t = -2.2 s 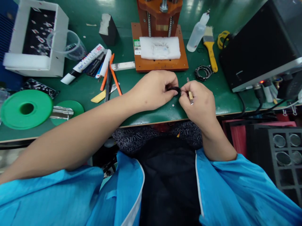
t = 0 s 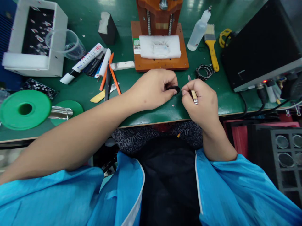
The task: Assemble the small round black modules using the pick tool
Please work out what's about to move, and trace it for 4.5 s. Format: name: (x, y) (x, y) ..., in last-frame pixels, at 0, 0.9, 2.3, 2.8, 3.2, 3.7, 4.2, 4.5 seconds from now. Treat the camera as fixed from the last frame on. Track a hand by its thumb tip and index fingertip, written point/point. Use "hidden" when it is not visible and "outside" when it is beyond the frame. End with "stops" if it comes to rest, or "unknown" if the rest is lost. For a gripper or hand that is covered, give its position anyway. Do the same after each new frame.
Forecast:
small round black module: (175, 89) (175, 89) (172, 94) (172, 97) stops
metal pick tool with tan handle: (194, 94) (194, 94) (193, 89) (194, 98) (196, 101) stops
left hand: (171, 92)/(171, 93) (170, 93)/(171, 93) (170, 97)/(172, 94) (169, 99)/(172, 95) stops
right hand: (186, 94)/(184, 96) (185, 94)/(183, 96) (195, 83)/(180, 86) (184, 99)/(179, 95) (185, 99)/(184, 104) (182, 101)/(181, 102) (188, 99)/(188, 104) (186, 100)/(185, 104)

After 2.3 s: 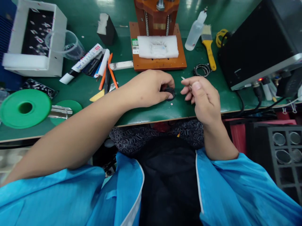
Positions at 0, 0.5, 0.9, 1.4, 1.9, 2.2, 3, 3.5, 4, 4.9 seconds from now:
metal pick tool with tan handle: (191, 87) (192, 97) (194, 100) (193, 100) (196, 100) (195, 100) (194, 100) (194, 101) (194, 102) (193, 103)
right hand: (192, 82)/(179, 85) (182, 98)/(177, 94) (184, 98)/(182, 103) (180, 100)/(179, 101) (187, 98)/(186, 103) (184, 98)/(183, 103) (184, 98)/(181, 103) (183, 100)/(184, 104) (182, 100)/(186, 106) (182, 101)/(186, 108)

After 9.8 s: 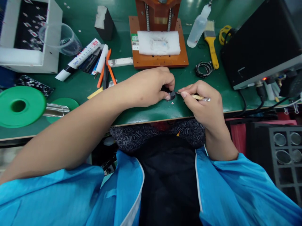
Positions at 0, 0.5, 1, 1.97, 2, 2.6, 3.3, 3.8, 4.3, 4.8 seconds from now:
right hand: (183, 94)/(185, 100) (184, 93)/(186, 100) (182, 96)/(183, 100) (182, 96)/(182, 100) (182, 96)/(182, 100) (181, 97)/(181, 101) stops

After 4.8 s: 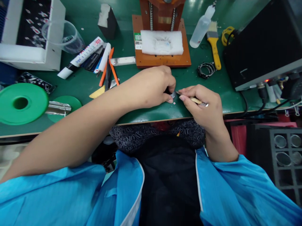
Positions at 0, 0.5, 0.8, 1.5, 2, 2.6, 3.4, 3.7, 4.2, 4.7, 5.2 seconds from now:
small round black module: (173, 95) (172, 95) (172, 95) (172, 94) (172, 93) (178, 87) (177, 87) (177, 87) (177, 86) (171, 90) (171, 92)
metal pick tool with tan handle: (193, 99) (194, 99) (194, 99) (194, 97) (203, 90) (198, 88) (190, 93) (190, 93) (199, 90) (198, 89) (194, 95)
left hand: (168, 98)/(170, 96) (168, 97)/(169, 96) (168, 97)/(169, 96) (169, 99)/(171, 93) (169, 97)/(172, 89) (173, 90)/(177, 83) (172, 91)/(179, 87) (171, 90)/(178, 86) (173, 88)/(177, 83) (167, 91)/(170, 87) (168, 97)/(169, 92)
right hand: (182, 97)/(181, 102) (182, 97)/(181, 102) (182, 97)/(181, 102) (182, 95)/(181, 99) (205, 77)/(185, 83) (185, 87)/(181, 90) (184, 91)/(184, 94) (185, 93)/(186, 95) (189, 91)/(187, 91) (190, 84)/(188, 80) (188, 96)/(184, 97)

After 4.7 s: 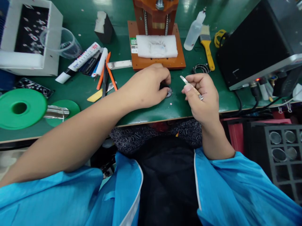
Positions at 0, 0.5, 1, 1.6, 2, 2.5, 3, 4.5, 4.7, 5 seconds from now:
metal pick tool with tan handle: (193, 89) (190, 95) (189, 97) (188, 98) (187, 97) (188, 99) (186, 98) (178, 96) stops
left hand: (164, 92)/(167, 89) (165, 98)/(165, 93) (166, 98)/(165, 93) (166, 94)/(165, 94) (167, 94)/(165, 92) (166, 93)/(165, 93) (168, 93)/(165, 94) stops
right hand: (185, 85)/(183, 81) (184, 97)/(180, 98) (184, 99)/(178, 101) (181, 98)/(177, 99) (181, 98)/(178, 100) (181, 99)/(178, 102) (180, 99)/(177, 103) (181, 100)/(171, 96) stops

